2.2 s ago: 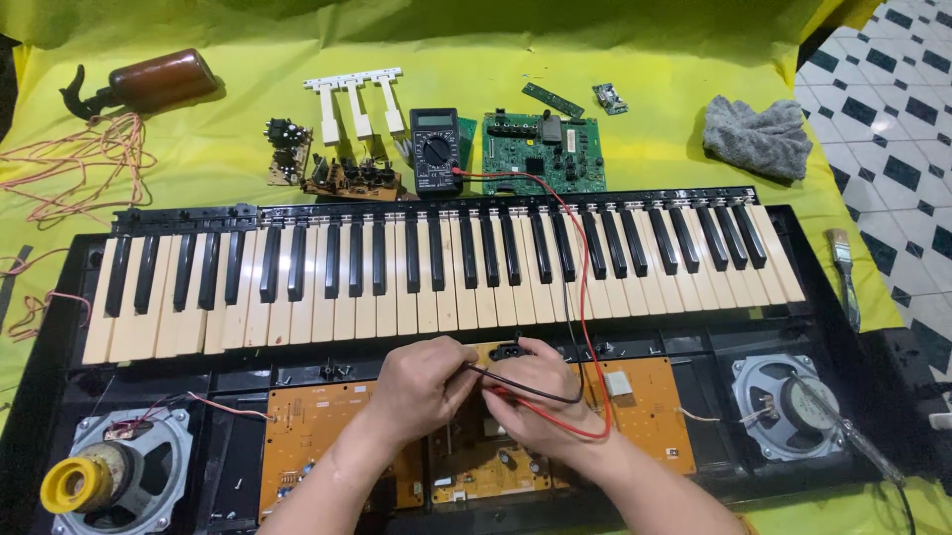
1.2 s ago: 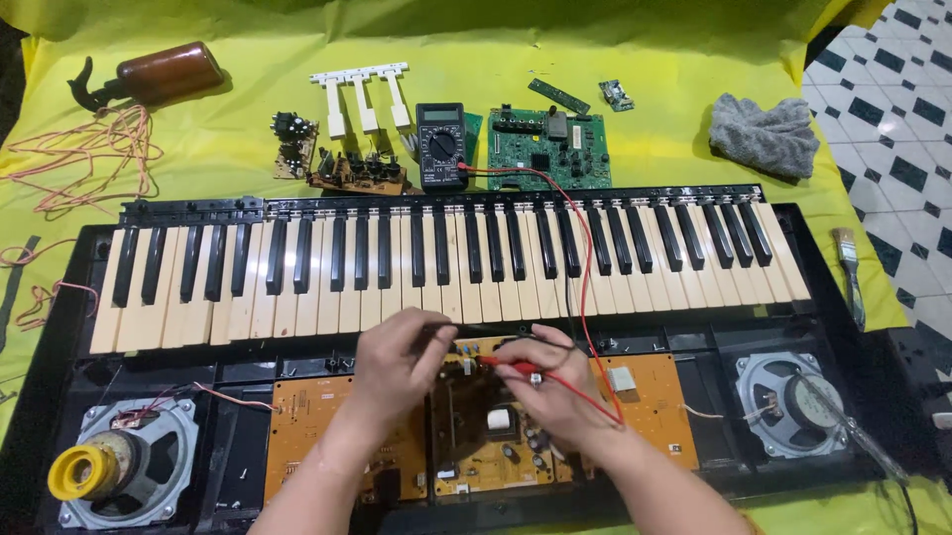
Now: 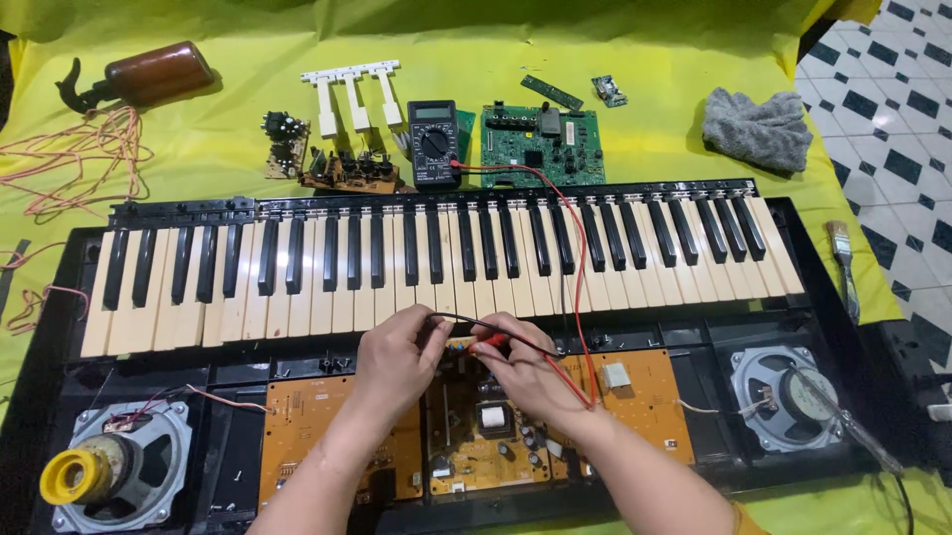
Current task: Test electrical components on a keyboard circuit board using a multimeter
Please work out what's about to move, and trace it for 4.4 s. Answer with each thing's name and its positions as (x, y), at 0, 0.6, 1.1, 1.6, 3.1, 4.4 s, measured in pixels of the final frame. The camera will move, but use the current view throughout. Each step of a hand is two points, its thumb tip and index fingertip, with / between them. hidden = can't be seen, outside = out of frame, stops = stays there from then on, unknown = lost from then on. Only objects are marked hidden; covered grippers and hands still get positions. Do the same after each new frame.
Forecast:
black multimeter test probe: (431, 320) (426, 333) (445, 368) (448, 368) (468, 370) (467, 378)
red multimeter test probe: (489, 343) (486, 388) (490, 397) (495, 376) (506, 373) (501, 382)
left hand: (443, 325)/(441, 327) (440, 336)/(420, 352) (458, 379)/(444, 376) (466, 380)/(449, 373) (477, 383)/(465, 375) (475, 390)/(463, 381)
right hand: (471, 344)/(468, 333) (468, 391)/(466, 387) (465, 389)/(465, 396) (487, 373)/(482, 377) (487, 371)/(483, 373) (482, 380)/(478, 377)

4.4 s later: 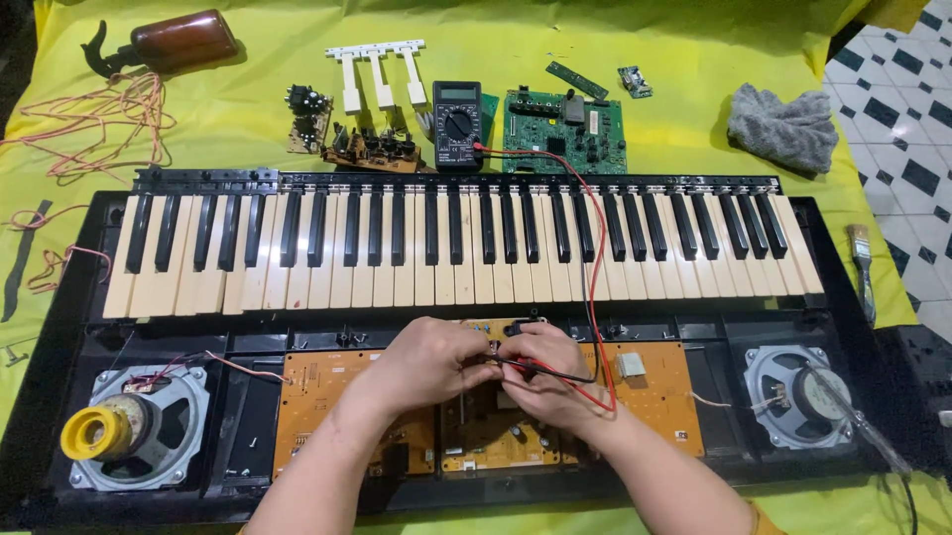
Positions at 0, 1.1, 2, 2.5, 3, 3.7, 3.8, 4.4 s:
red multimeter test probe: (519, 364) (513, 371) (518, 376) (518, 375) (519, 373) (515, 415) stops
left hand: (492, 371)/(481, 361) (488, 375)/(471, 368) (490, 376)/(467, 370) (487, 374)/(472, 373) (486, 370)/(469, 369) (486, 364)/(455, 365) stops
right hand: (499, 361)/(496, 358) (493, 367)/(491, 367) (495, 371)/(490, 372) (494, 369)/(488, 370) (497, 367)/(489, 367) (485, 404)/(485, 405) stops

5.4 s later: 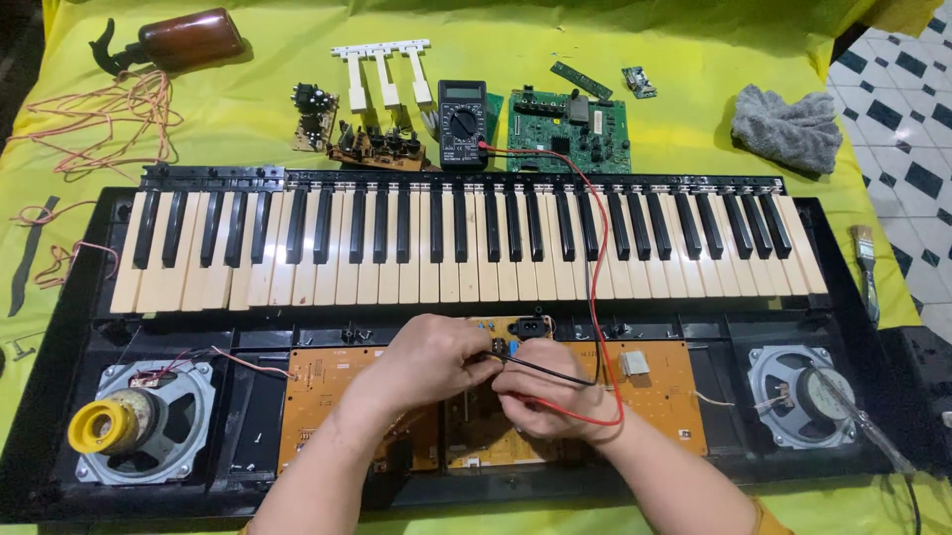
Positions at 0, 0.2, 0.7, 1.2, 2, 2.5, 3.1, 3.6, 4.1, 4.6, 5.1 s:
right hand: (499, 385)/(498, 393) (494, 392)/(493, 394) (491, 397)/(489, 397) (499, 389)/(497, 394) (498, 390)/(495, 395) (497, 391)/(495, 396) (495, 399)/(492, 401) (491, 397)/(491, 401) (496, 405)/(494, 409) (494, 404)/(490, 407) (498, 393)/(497, 399)

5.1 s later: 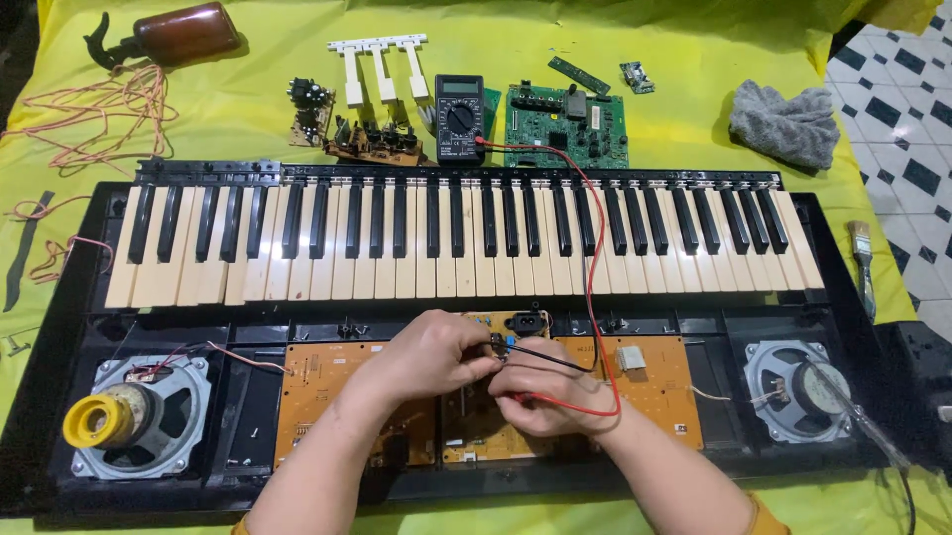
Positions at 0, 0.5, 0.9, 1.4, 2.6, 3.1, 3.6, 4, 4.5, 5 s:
black multimeter test probe: (489, 343) (489, 344) (483, 342) (483, 344) (481, 342) (481, 343) (477, 348) (484, 341) (471, 329) (484, 328)
red multimeter test probe: (518, 395) (517, 397) (516, 403) (514, 403) (505, 395) (503, 400) (498, 403) (501, 398) (526, 363) (534, 393)
left hand: (495, 363)/(470, 359) (495, 365)/(474, 362) (495, 370)/(469, 358) (496, 368)/(455, 360) (494, 365)/(451, 359) (496, 367)/(451, 358) (494, 370)/(451, 362) (498, 361)/(458, 356) (485, 335)/(470, 337) (493, 331)/(486, 333)
right hand: (496, 387)/(494, 394) (493, 390)/(495, 396) (493, 394)/(494, 402) (488, 395)/(491, 402) (485, 393)/(485, 395) (480, 401)/(480, 398) (477, 402)/(474, 401) (478, 399)/(476, 398) (530, 367)/(527, 360) (529, 400)/(525, 395)

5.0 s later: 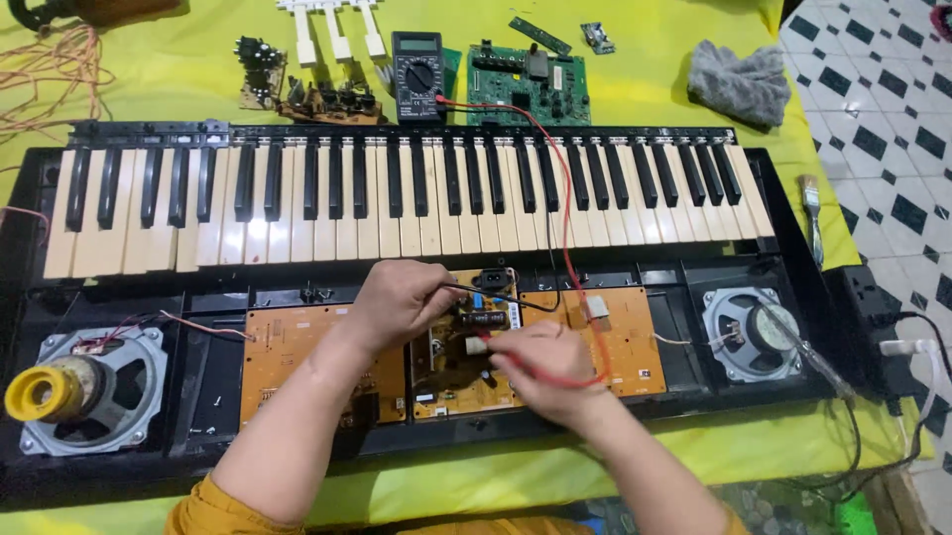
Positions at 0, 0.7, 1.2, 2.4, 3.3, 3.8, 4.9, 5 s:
black multimeter test probe: (449, 287) (444, 278) (445, 280) (441, 284) (455, 286) (475, 319) stops
red multimeter test probe: (498, 348) (488, 283) (478, 271) (475, 296) (512, 272) (507, 274) stops
left hand: (457, 289)/(451, 293) (455, 281)/(444, 290) (452, 284)/(441, 293) (452, 283)/(438, 292) (466, 288)/(464, 284) (486, 326)/(478, 313) (487, 317)/(476, 311) (487, 317)/(475, 311)
right hand: (493, 354)/(489, 349) (473, 285)/(474, 285) (452, 280)/(463, 285) (455, 299)/(458, 300) (492, 270)/(500, 280) (485, 276)/(496, 280) stops

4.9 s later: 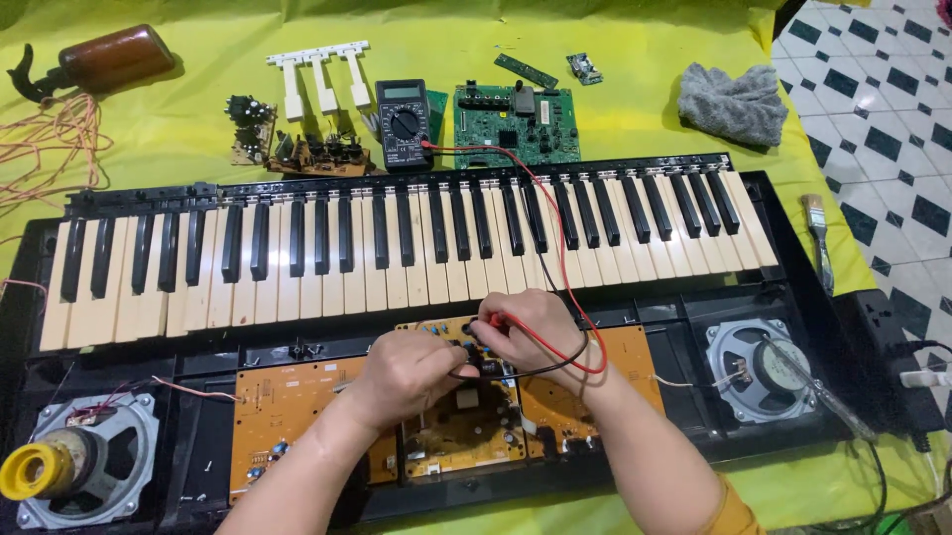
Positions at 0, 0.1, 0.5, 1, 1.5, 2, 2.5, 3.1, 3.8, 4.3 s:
black multimeter test probe: (463, 374) (462, 375) (460, 376) (467, 374) (470, 374) (471, 351) (461, 330) (488, 377) (492, 388) (456, 350)
red multimeter test probe: (494, 320) (493, 320) (492, 322) (507, 310) stops
left hand: (472, 367)/(462, 361) (473, 366)/(462, 360) (471, 365)/(459, 361) (478, 370)/(478, 357) (486, 371)/(479, 359) (479, 349)/(480, 341) (465, 328)/(477, 326) (498, 373)/(494, 361) (504, 384)/(496, 369) (467, 358)/(461, 348)
right hand: (473, 322)/(484, 324) (473, 322)/(483, 324) (471, 323)/(481, 328) (492, 307)/(503, 318) (491, 308)/(504, 322) (490, 310)/(502, 321) (487, 315)/(501, 321) (498, 307)/(511, 319) (495, 308)/(509, 321) (483, 316)/(493, 323)

